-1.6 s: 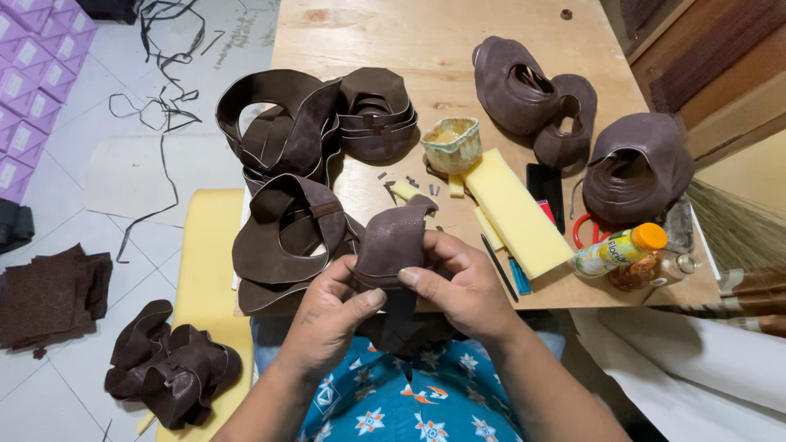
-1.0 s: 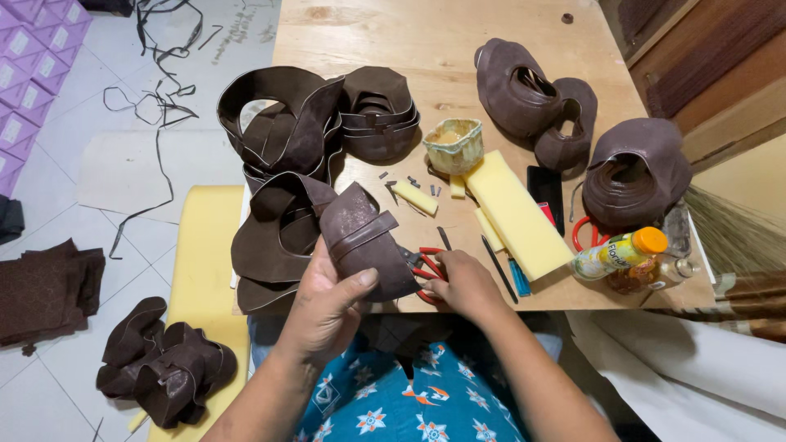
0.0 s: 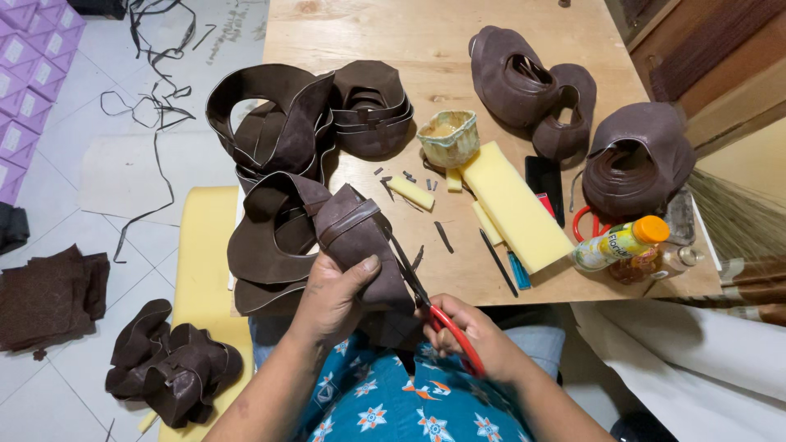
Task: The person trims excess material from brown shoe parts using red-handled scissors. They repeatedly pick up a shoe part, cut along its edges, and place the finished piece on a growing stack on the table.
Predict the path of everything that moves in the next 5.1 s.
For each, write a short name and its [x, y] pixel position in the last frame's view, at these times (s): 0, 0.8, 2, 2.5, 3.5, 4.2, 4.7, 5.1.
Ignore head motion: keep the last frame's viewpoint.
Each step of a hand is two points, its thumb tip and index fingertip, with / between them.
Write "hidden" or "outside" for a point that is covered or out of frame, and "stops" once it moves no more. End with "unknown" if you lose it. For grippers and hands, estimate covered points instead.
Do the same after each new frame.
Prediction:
red-handled scissors: [430, 309] [428, 313] [470, 238] [444, 259] [427, 301] [428, 306] [429, 298] [429, 288]
brown leather shoe upper: [361, 243] [361, 234] [388, 238] [368, 235] [370, 242] [374, 249] stops
left hand: [375, 261]/[372, 225] [364, 254]/[367, 224] [397, 274]/[404, 248] [384, 253]/[383, 230] [381, 254]/[373, 224] [386, 256]/[374, 217] [395, 267]/[380, 225] [399, 264]/[383, 222]
right hand: [434, 335]/[418, 316] [433, 340]/[420, 331] [429, 273]/[450, 242] [424, 301]/[429, 267] [438, 311]/[415, 315] [437, 316]/[415, 320] [433, 315]/[431, 330] [431, 311]/[423, 312]

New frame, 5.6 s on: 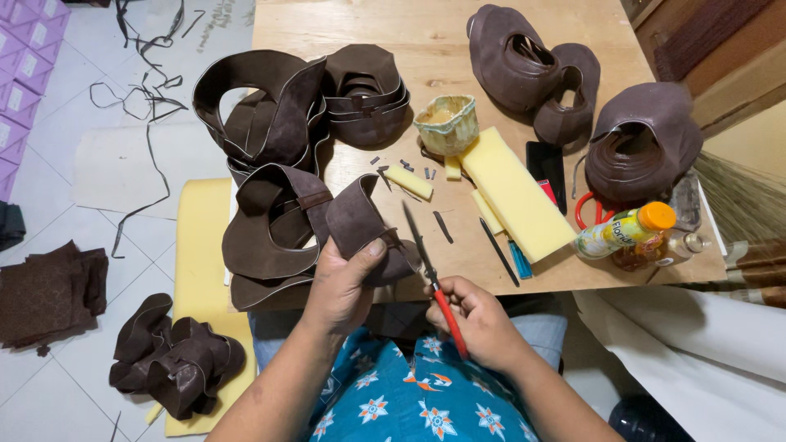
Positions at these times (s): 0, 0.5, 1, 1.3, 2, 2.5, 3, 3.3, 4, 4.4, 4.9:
red-handled scissors: [434, 281] [434, 298] [434, 294] [433, 297] [437, 286] [439, 288] [445, 297] [456, 302] [467, 283] [461, 265] [476, 225]
brown leather shoe upper: [365, 230] [364, 228] [354, 227] [358, 228] [373, 231] [372, 231] [351, 215] [347, 196] [338, 173] [276, 163] [349, 257]
left hand: [381, 243]/[378, 213] [382, 246]/[374, 219] [374, 243]/[370, 220] [372, 241]/[371, 216] [395, 244]/[393, 218] [391, 243]/[389, 215] [367, 240]/[365, 219] [370, 259]/[369, 233] [368, 259]/[362, 215] [367, 248]/[367, 242] [264, 220]/[262, 213]
right hand: [430, 313]/[425, 294] [430, 329]/[428, 304] [440, 324]/[441, 298] [434, 327]/[433, 314] [437, 320]/[433, 303] [439, 318]/[436, 312] [451, 327]/[452, 321] [466, 324]/[455, 323] [475, 316]/[478, 280] [450, 298]/[457, 272] [448, 260]/[461, 233]

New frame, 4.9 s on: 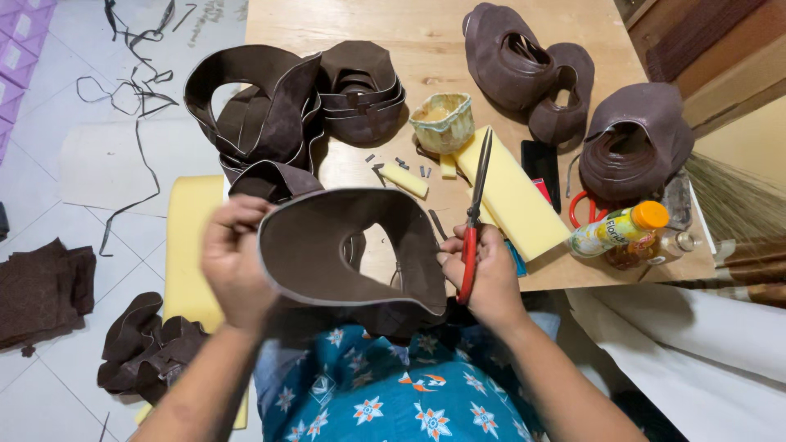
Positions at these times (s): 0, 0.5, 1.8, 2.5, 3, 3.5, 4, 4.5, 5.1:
red-handled scissors: [472, 223] [441, 231] [447, 279] [449, 286] [445, 262] [429, 245] stops
brown leather shoe upper: [344, 255] [337, 354] [313, 342] [308, 338] [344, 334] [355, 338] [360, 335] [362, 339] [364, 330]
left hand: [258, 218]/[256, 211] [400, 289]/[417, 267] [365, 249]/[362, 246] [365, 256]/[369, 262] [374, 260]/[380, 260] [378, 268]/[384, 258] [387, 264]/[393, 252] [384, 276]/[396, 261] [393, 265]/[394, 255]
right hand: [443, 258]/[456, 231] [425, 275]/[429, 243] [460, 307]/[470, 272] [458, 316]/[471, 281] [446, 293]/[466, 270] [438, 266]/[447, 242] [402, 273]/[411, 258] [398, 273]/[404, 269] [420, 275]/[414, 260]

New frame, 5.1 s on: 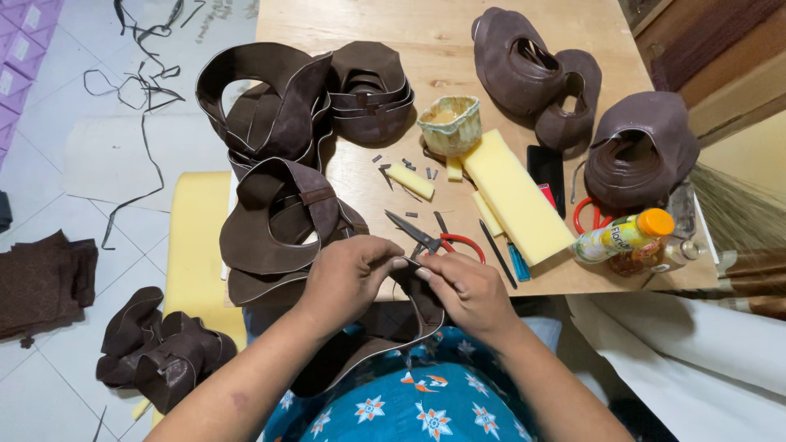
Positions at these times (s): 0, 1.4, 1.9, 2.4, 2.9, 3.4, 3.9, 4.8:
brown leather shoe upper: [375, 325] [350, 51] [358, 60] stops
brown leather shoe upper: [279, 216] [283, 213] [369, 126] [376, 188] outside [363, 43] stops
brown leather shoe upper: [260, 287] [260, 287] [260, 287] [260, 287] [294, 237] [289, 229] [317, 166] [350, 199]
left hand: [399, 265]/[400, 254] [324, 216]/[323, 208] [366, 234]/[371, 203] [368, 236]/[357, 205] [353, 267]/[334, 231] [321, 260]/[321, 243] [358, 251]/[315, 217] [358, 222]/[357, 188]
right hand: [425, 275]/[420, 260] [363, 91]/[367, 76] [416, 172]/[400, 183] [430, 198]/[433, 182] [392, 67]/[395, 52] [341, 141]/[330, 120] [373, 216]/[369, 201] [443, 267]/[452, 246]

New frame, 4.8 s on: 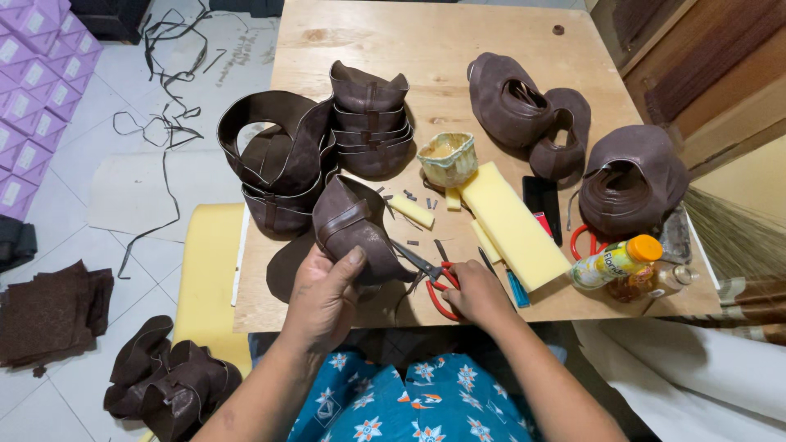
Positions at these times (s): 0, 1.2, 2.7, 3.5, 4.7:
red-handled scissors: [435, 274] [434, 318] [434, 325] [438, 331] [467, 260]
brown leather shoe upper: [354, 231] [353, 238] [358, 239] [366, 243] [396, 255]
left hand: [361, 252]/[361, 221] [372, 259]/[360, 231] [375, 268]/[372, 241] [372, 268]/[380, 248] [393, 288]/[406, 259]
right hand: [445, 296]/[453, 274] [440, 339]/[428, 337] [444, 337]/[423, 340] [446, 344]/[430, 347] [439, 297]/[451, 266]

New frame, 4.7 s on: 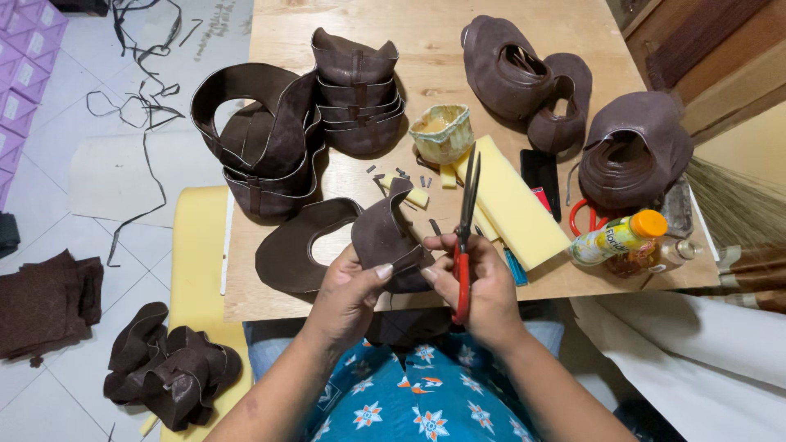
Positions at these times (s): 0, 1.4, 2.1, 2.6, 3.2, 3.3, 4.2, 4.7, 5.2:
red-handled scissors: [463, 239] [432, 305] [425, 295] [421, 290] [420, 294] [422, 293] [431, 293] [443, 278] [438, 271]
brown leather shoe upper: [388, 239] [355, 230] [371, 249] [373, 249] [376, 252] [378, 252] [372, 245] [387, 235] [384, 223]
left hand: [386, 272]/[399, 240] [355, 239]/[352, 215] [369, 245]/[368, 224] [380, 249]/[371, 220] [383, 259]/[374, 222] [383, 256]/[376, 221] [376, 247]/[372, 216] [381, 263]/[385, 221] [393, 280]/[393, 251]
right hand: [435, 279]/[447, 246] [437, 325]/[431, 325] [428, 311]/[418, 316] [420, 309]/[415, 310] [415, 311]/[412, 311] [420, 310]/[414, 309] [432, 316]/[429, 314] [443, 286]/[456, 276] [439, 268]/[451, 262]

